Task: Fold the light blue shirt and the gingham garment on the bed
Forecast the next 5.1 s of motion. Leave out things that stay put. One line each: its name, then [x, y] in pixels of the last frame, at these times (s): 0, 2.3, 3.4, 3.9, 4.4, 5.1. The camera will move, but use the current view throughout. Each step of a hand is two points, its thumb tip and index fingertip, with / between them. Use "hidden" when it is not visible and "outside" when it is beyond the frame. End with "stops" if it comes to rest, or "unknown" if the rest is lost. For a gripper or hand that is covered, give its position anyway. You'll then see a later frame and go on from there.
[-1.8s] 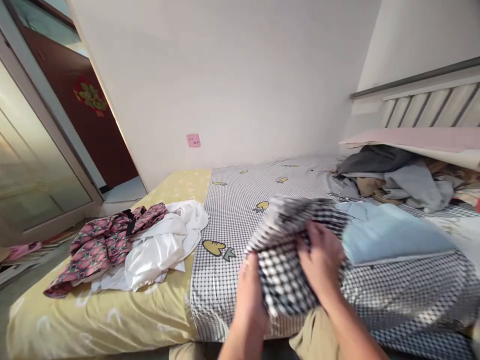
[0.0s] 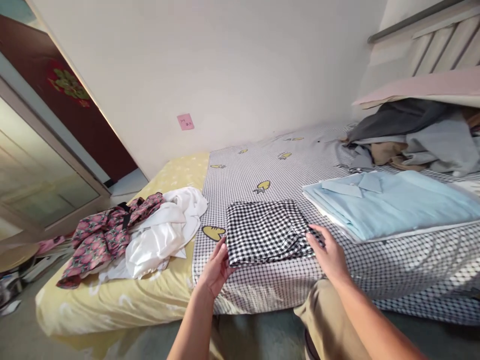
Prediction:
left hand: [227, 244]/[227, 237] [230, 275]/[221, 264] [249, 218]/[240, 212] [245, 209]/[236, 205] [233, 227]/[229, 218] [257, 235]/[255, 220]
right hand: [309, 232]/[309, 226] [277, 229]/[277, 218] [273, 229]/[273, 218] stops

